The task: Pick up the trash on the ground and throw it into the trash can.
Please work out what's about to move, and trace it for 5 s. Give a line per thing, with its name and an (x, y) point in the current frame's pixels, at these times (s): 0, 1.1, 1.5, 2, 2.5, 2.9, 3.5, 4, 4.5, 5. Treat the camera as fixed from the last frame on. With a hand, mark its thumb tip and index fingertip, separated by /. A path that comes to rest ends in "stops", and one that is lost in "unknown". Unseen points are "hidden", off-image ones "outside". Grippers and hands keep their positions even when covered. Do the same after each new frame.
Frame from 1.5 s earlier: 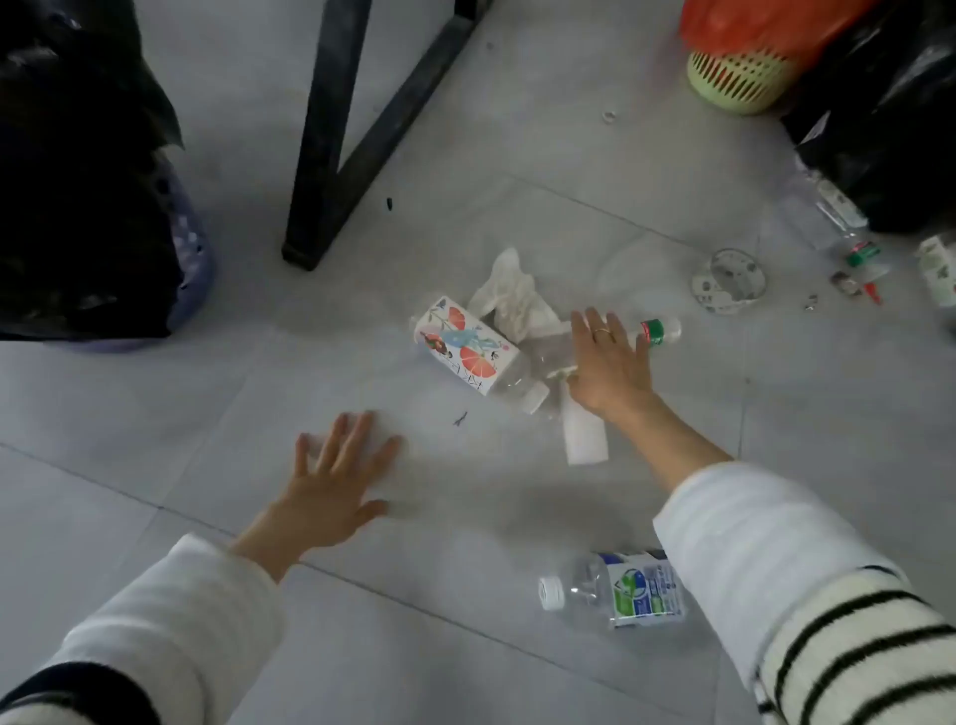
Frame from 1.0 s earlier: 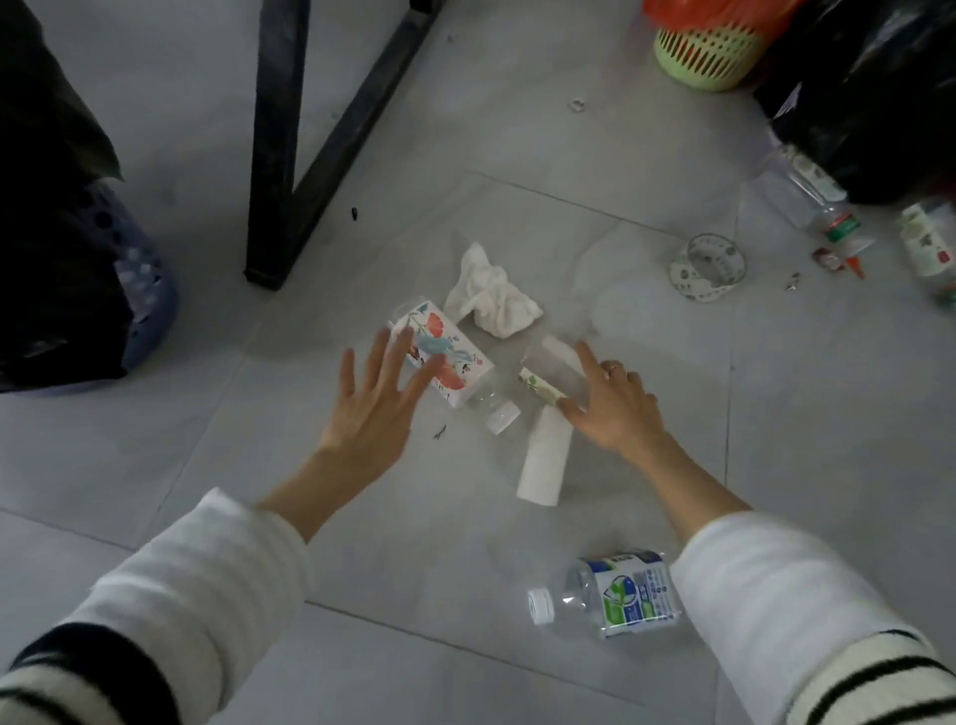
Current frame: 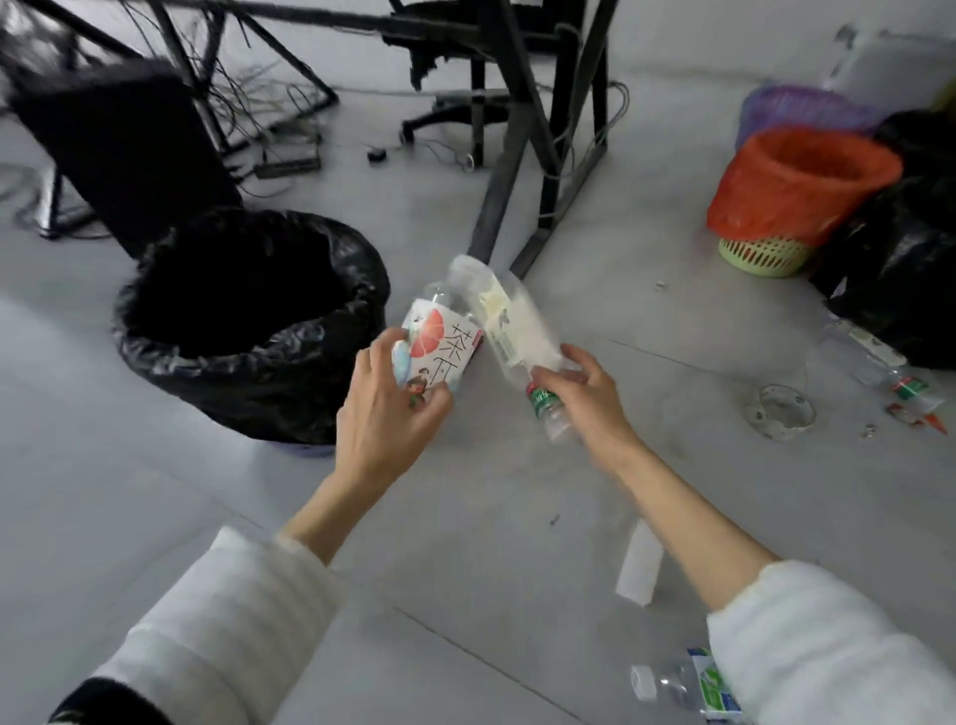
bottle with grapefruit label: (435, 344) (488, 385) (488, 385) (488, 385) (488, 385) (488, 385) hidden hidden hidden hidden
bottle with blue and green label: (699, 686) (699, 686) (699, 686) (706, 683) (791, 593) (776, 581) (707, 319) (551, 390) stops
white foam block: (642, 562) (642, 562) (642, 562) (642, 562) (642, 562) (666, 564) (612, 301) (539, 356) (480, 401) (480, 401)
purple trash can with black liner: (254, 321) (318, 341) (457, 363) (528, 361) stops
left hand: (443, 382)/(406, 334) (389, 416)/(379, 392) (554, 459)/(541, 430) (664, 558)/(704, 549) (674, 559)/(634, 480) (673, 580)/(685, 524) (643, 322)/(596, 272) (594, 297)/(593, 262) (780, 407)/(769, 378) (672, 434)/(665, 399)
right hand: (529, 372)/(551, 346) (546, 406)/(549, 397) (679, 567)/(681, 536) outside/(733, 642) (811, 639)/(849, 624) (789, 621)/(837, 610) (764, 327)/(747, 367) (706, 295)/(688, 313) (821, 408)/(812, 409) (786, 422)/(776, 403)

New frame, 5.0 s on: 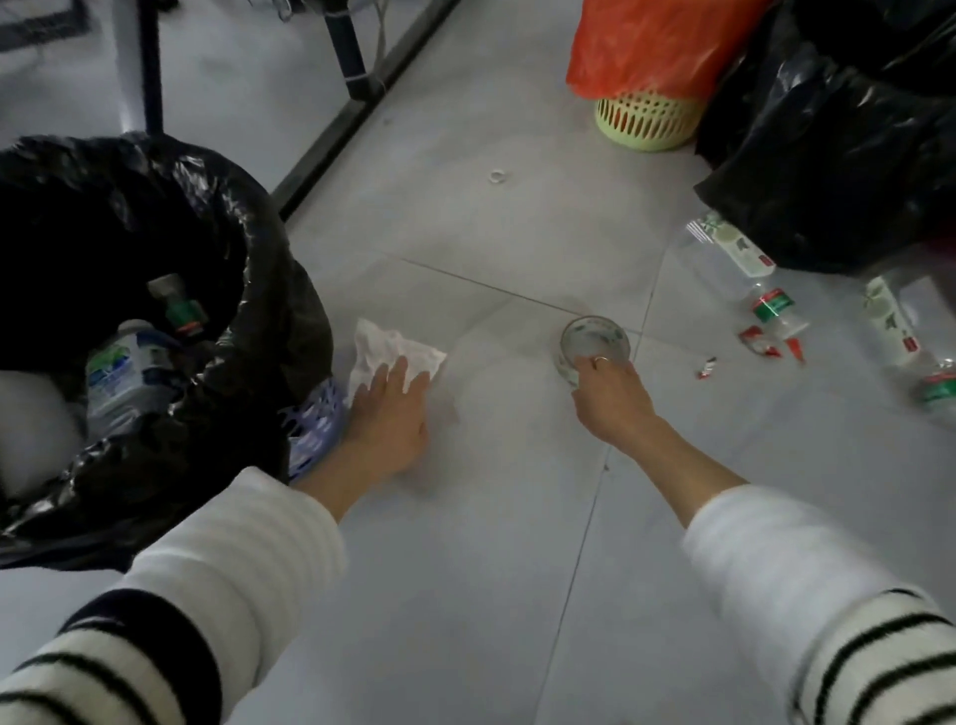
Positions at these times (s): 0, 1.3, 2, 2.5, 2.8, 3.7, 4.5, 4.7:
crumpled white tissue: (391, 359) (31, 196) outside stops
roll of tape: (593, 348) (262, 213) hidden hidden hidden hidden hidden hidden
bunch of red and orange wrappers: outside outside outside outside outside (735, 650) (420, 246) (108, 192)
white foam block: outside outside outside outside outside outside (596, 327) (226, 216)
left hand: (417, 413)/(423, 362) (4, 202)/outside (498, 432)/(517, 372) outside outside (746, 684)/(742, 659) (408, 305)/(405, 261) (73, 246)/(53, 193)
right hand: (582, 383)/(583, 355) (217, 269)/(222, 223) (579, 455)/(574, 397) outside outside outside (553, 348)/(618, 307) (139, 205)/(241, 150)

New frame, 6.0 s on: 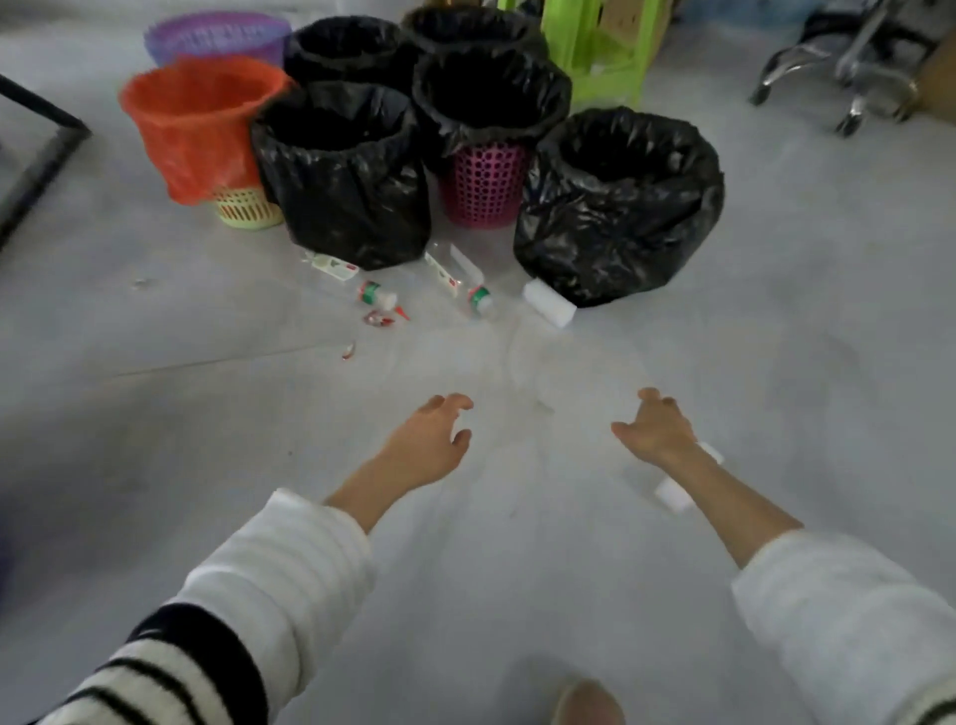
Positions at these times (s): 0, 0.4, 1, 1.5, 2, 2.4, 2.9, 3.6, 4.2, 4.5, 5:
white foam block: (689, 477) (711, 455) (622, 349) (614, 367) (617, 358) (474, 359) outside hidden hidden hidden hidden
white foam block: (548, 302) (548, 302) (548, 302) (553, 303) (508, 375) (376, 351) outside hidden hidden hidden hidden
clear bottle with green neck band: (347, 280) (347, 280) (347, 280) (347, 280) (347, 280) (347, 280) (347, 280) (347, 280) (347, 280) (347, 280) (333, 294)
clear bottle with green neck band: (457, 277) (457, 277) (457, 277) (457, 277) (457, 277) (457, 277) (457, 277) (457, 277) (457, 277) (455, 271) (415, 296)
left hand: (463, 430)/(465, 404) (519, 435)/(519, 420) (529, 335)/(538, 297) (539, 328)/(558, 293) (506, 379)/(499, 359) (385, 338)/(365, 325) outside outside (316, 287)/(310, 271) (392, 277)/(380, 256) (359, 310)/(328, 287)
right hand: (613, 418)/(645, 393) (673, 463)/(707, 452) (619, 364)/(635, 341) (607, 392)/(629, 375) (610, 372)/(637, 351) (465, 354)/(486, 340) outside outside (410, 253)/(419, 242) (443, 280)/(470, 247) (427, 308)/(428, 267)

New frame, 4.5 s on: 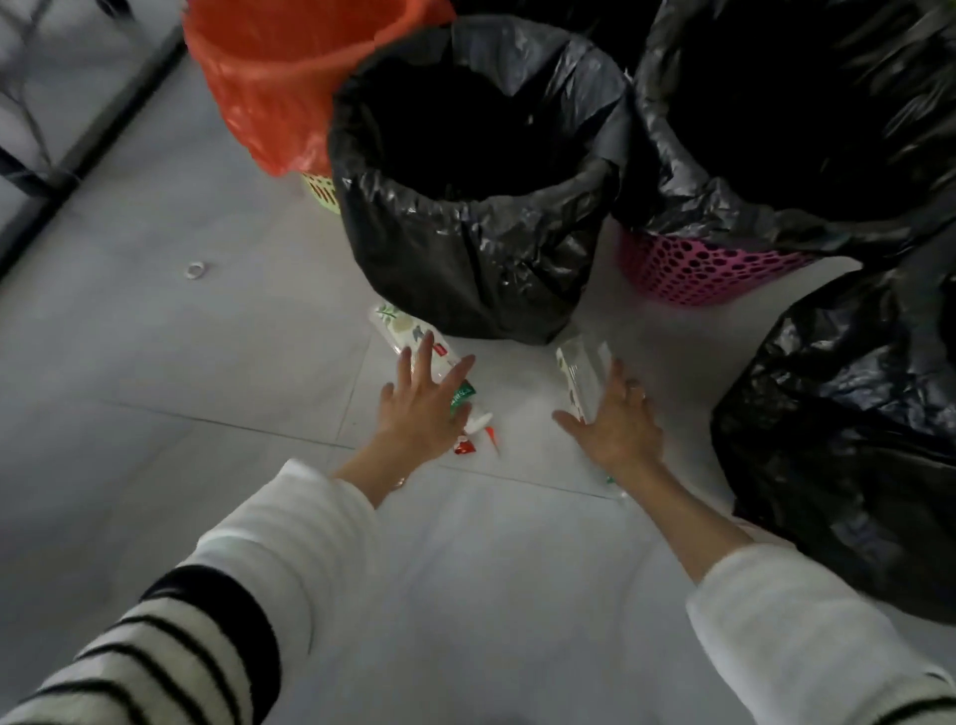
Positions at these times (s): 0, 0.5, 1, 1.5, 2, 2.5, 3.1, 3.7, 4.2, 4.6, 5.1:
clear bottle with green neck band: (423, 351) (395, 367) (119, 338) outside outside stops
clear bottle with green neck band: (587, 389) (510, 416) (233, 384) outside hidden hidden hidden outside stops
small red wrapper: (465, 444) (465, 444) (465, 444) (465, 444) (465, 444) (465, 444) (378, 504) outside hidden hidden hidden
orange wrapper scrap: (491, 437) (491, 437) (491, 437) (491, 437) (491, 437) (491, 437) (479, 435) (81, 457) hidden hidden hidden
left hand: (477, 394)/(473, 343) (419, 417)/(387, 364) (97, 406)/(43, 344) outside outside (254, 480)/(260, 430) (373, 522)/(370, 485) outside outside outside (222, 520)/(217, 472)
right hand: (560, 407)/(628, 351) (518, 454)/(543, 377) (172, 367)/(249, 375) outside outside (344, 387)/(352, 381) (490, 435)/(485, 428) (75, 437)/(40, 443) outside (27, 449)/(35, 456) (345, 529)/(350, 499)

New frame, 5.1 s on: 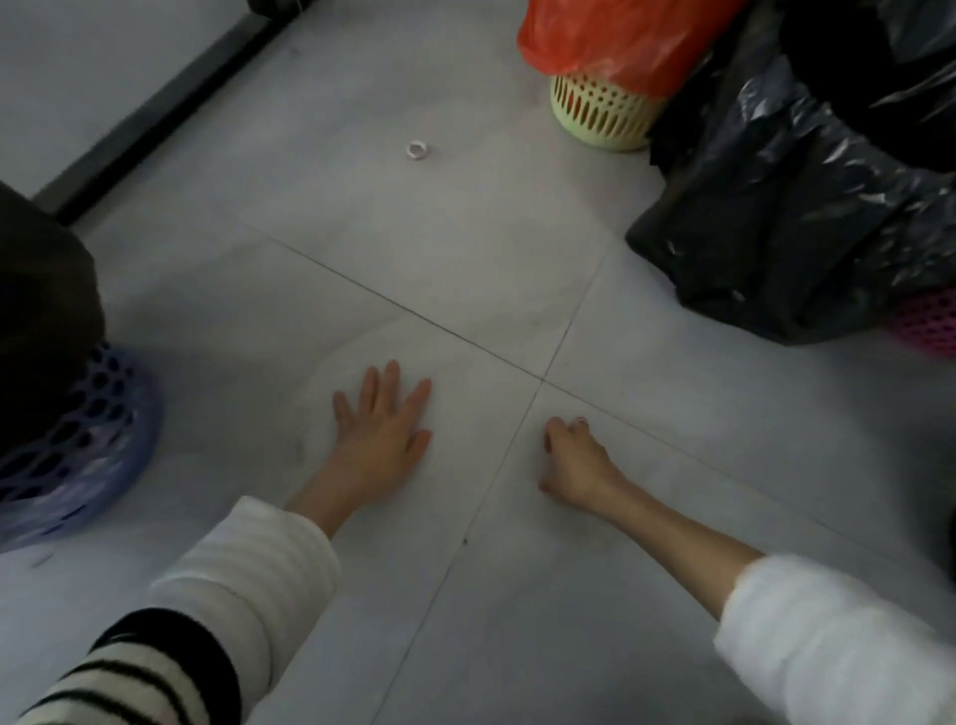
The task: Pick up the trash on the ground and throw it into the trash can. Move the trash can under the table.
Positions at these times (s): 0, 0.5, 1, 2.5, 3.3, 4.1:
silver and red wrapper scrap: (562, 473) (562, 473) (562, 473) (562, 473) (460, 398) hidden
left hand: (428, 425)/(423, 376) (427, 390)/(428, 365) (432, 187)/(434, 135) (302, 427)/(301, 430) (326, 452)/(341, 455) outside
right hand: (548, 476)/(551, 447) (529, 309)/(510, 295) (476, 286)/(485, 264) (519, 410)/(512, 389) (469, 403)/(459, 403) outside

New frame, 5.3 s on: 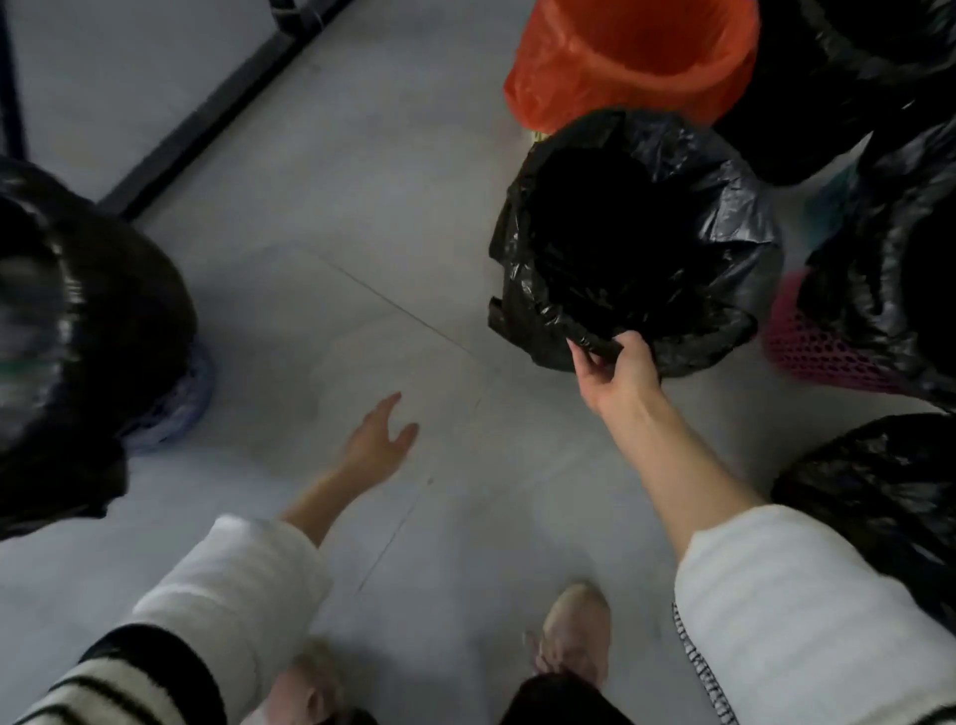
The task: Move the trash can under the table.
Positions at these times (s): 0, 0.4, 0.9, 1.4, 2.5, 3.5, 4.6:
purple trash can with black liner: (82, 336) outside outside hidden outside outside outside
trash can with black liner: (635, 242) (453, 263) (344, 291) outside outside outside hidden
left hand: (415, 419)/(393, 388) outside/(124, 393) outside unknown
right hand: (603, 331)/(597, 324) (464, 393)/(467, 386) (393, 472)/(410, 456) unknown

